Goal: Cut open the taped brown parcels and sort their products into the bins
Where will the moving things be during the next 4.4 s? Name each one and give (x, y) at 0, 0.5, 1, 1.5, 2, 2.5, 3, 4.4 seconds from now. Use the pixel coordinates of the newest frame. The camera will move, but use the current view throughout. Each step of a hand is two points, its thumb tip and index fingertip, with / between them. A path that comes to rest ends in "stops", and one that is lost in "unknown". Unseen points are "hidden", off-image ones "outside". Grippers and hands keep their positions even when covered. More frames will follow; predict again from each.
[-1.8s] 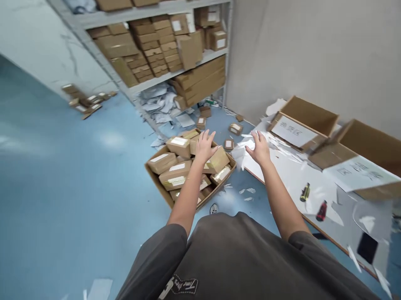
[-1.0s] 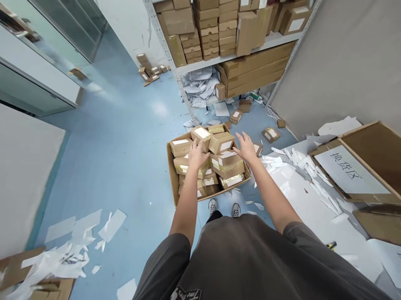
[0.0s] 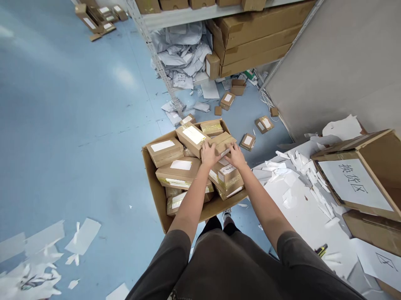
small taped brown parcel: (221, 144) (212, 152) (214, 147) (276, 141) (347, 210) (308, 219) (303, 221) (301, 210)
left hand: (221, 156)/(215, 144) (205, 166)/(202, 154) (210, 162)/(203, 148) (265, 158)/(270, 137) (338, 219)/(354, 205) (304, 222)/(314, 214) (294, 220)/(308, 217) (296, 227)/(304, 220)
right hand: (226, 157)/(227, 144) (223, 159)/(223, 148) (226, 158)/(229, 146) (287, 164)/(300, 154) (356, 236)/(374, 234) (313, 238)/(327, 237) (301, 242)/(313, 235) (301, 231)/(306, 224)

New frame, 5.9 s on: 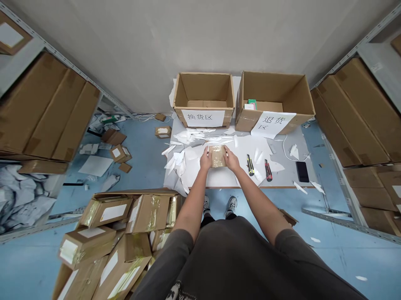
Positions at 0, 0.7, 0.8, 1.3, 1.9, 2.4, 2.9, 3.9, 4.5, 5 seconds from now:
small taped brown parcel: (217, 156) (218, 158) (218, 161) (219, 155) (219, 161) (219, 157) (218, 162) stops
yellow and black utility knife: (250, 165) (250, 165) (250, 165) (250, 165) (250, 165) (250, 165) (250, 165) (250, 160) (247, 164) (229, 156)
left hand: (211, 152)/(207, 146) (213, 159)/(214, 152) (213, 157)/(212, 150) (214, 163)/(213, 154) (214, 160)/(213, 154) (213, 159)/(210, 150) (213, 162)/(213, 155) (217, 182)/(218, 169) (227, 176)/(220, 166) (213, 167)/(206, 153)
right hand: (224, 156)/(224, 147) (224, 156)/(222, 154) (224, 154)/(223, 152) (225, 162)/(224, 154) (224, 160)/(222, 154) (227, 159)/(226, 150) (225, 161)/(222, 155) (249, 161)/(250, 152) (248, 165)/(250, 163) (228, 158)/(228, 153)

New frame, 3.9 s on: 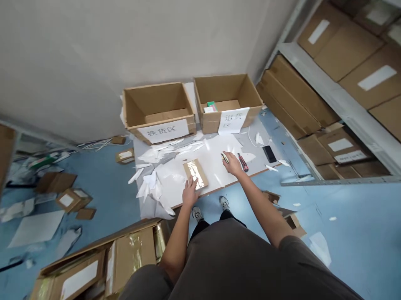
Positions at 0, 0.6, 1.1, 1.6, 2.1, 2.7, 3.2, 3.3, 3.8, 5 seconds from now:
yellow and black utility knife: (226, 158) (226, 162) (204, 161) (194, 167) (206, 173) (222, 180) (216, 175) stops
left hand: (201, 191)/(198, 178) (208, 182)/(199, 175) (192, 178)/(181, 166) (194, 176)/(184, 167) (194, 175)/(183, 167) (198, 183)/(200, 172) (203, 183)/(204, 175) (203, 183)/(203, 174) (203, 184)/(201, 175) (199, 177)/(200, 171)
right hand: (224, 161)/(222, 152) (226, 163)/(227, 161) (204, 165)/(202, 159) (194, 173)/(191, 162) (208, 180)/(204, 173) (222, 183)/(220, 178) (218, 176)/(217, 176) (217, 176)/(216, 176) (216, 174)/(214, 175) (216, 177)/(215, 175)

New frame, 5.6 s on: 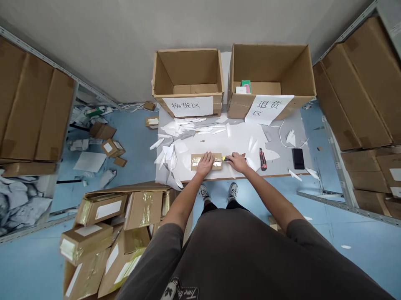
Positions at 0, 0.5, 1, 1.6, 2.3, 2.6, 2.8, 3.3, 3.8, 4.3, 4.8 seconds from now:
small taped brown parcel: (207, 162) (207, 162) (202, 159) (203, 156) (201, 152) (200, 152) (200, 152) (200, 153) (202, 157) stops
yellow and black utility knife: (227, 159) (226, 167) (223, 159) (221, 148) (221, 157) (222, 160) (221, 163) (226, 161) (224, 156) stops
left hand: (212, 161)/(214, 156) (209, 161)/(209, 152) (200, 164)/(194, 160) (206, 164)/(211, 160) (206, 161)/(208, 151) (207, 162)/(209, 153) (207, 161)/(208, 153) (207, 154)/(210, 146) (209, 155)/(209, 150) stops
right hand: (227, 162)/(227, 158) (219, 167)/(224, 169) unknown

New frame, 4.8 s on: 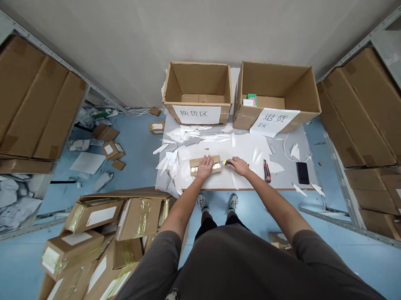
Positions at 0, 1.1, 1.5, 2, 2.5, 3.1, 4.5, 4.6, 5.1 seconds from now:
yellow and black utility knife: (228, 163) (224, 170) (224, 157) (227, 165) (212, 163) (200, 159) hidden hidden (235, 178)
left hand: (213, 163)/(213, 158) (209, 173)/(207, 158) (210, 171)/(202, 160) (203, 169)/(205, 167) (198, 171)/(190, 162) (203, 171)/(194, 157) (206, 170)/(194, 156) (206, 170)/(194, 156) (206, 166)/(192, 156)
right hand: (227, 163)/(226, 161) (218, 168)/(222, 171) (218, 158)/(223, 160) (219, 165)/(224, 168) (208, 162)/(210, 167) (203, 166)/(202, 158) unknown

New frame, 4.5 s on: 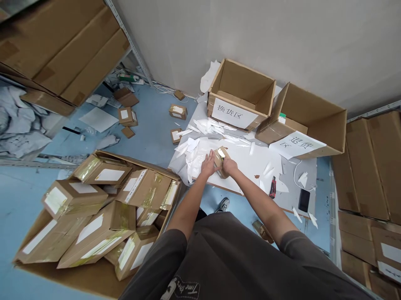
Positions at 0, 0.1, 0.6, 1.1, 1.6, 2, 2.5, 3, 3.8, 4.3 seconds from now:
yellow and black utility knife: hidden hidden (246, 184) (245, 171) (239, 168) (240, 170) (237, 170) (238, 173) (243, 177) (242, 170)
left hand: (222, 167)/(215, 151) (222, 167)/(215, 151) (223, 163)/(213, 150) (228, 169)/(233, 162) (226, 167)/(231, 161) (225, 167)/(230, 162) (224, 168)/(229, 162) (223, 168)/(229, 163) (228, 162)/(233, 156) (230, 166)/(232, 159)

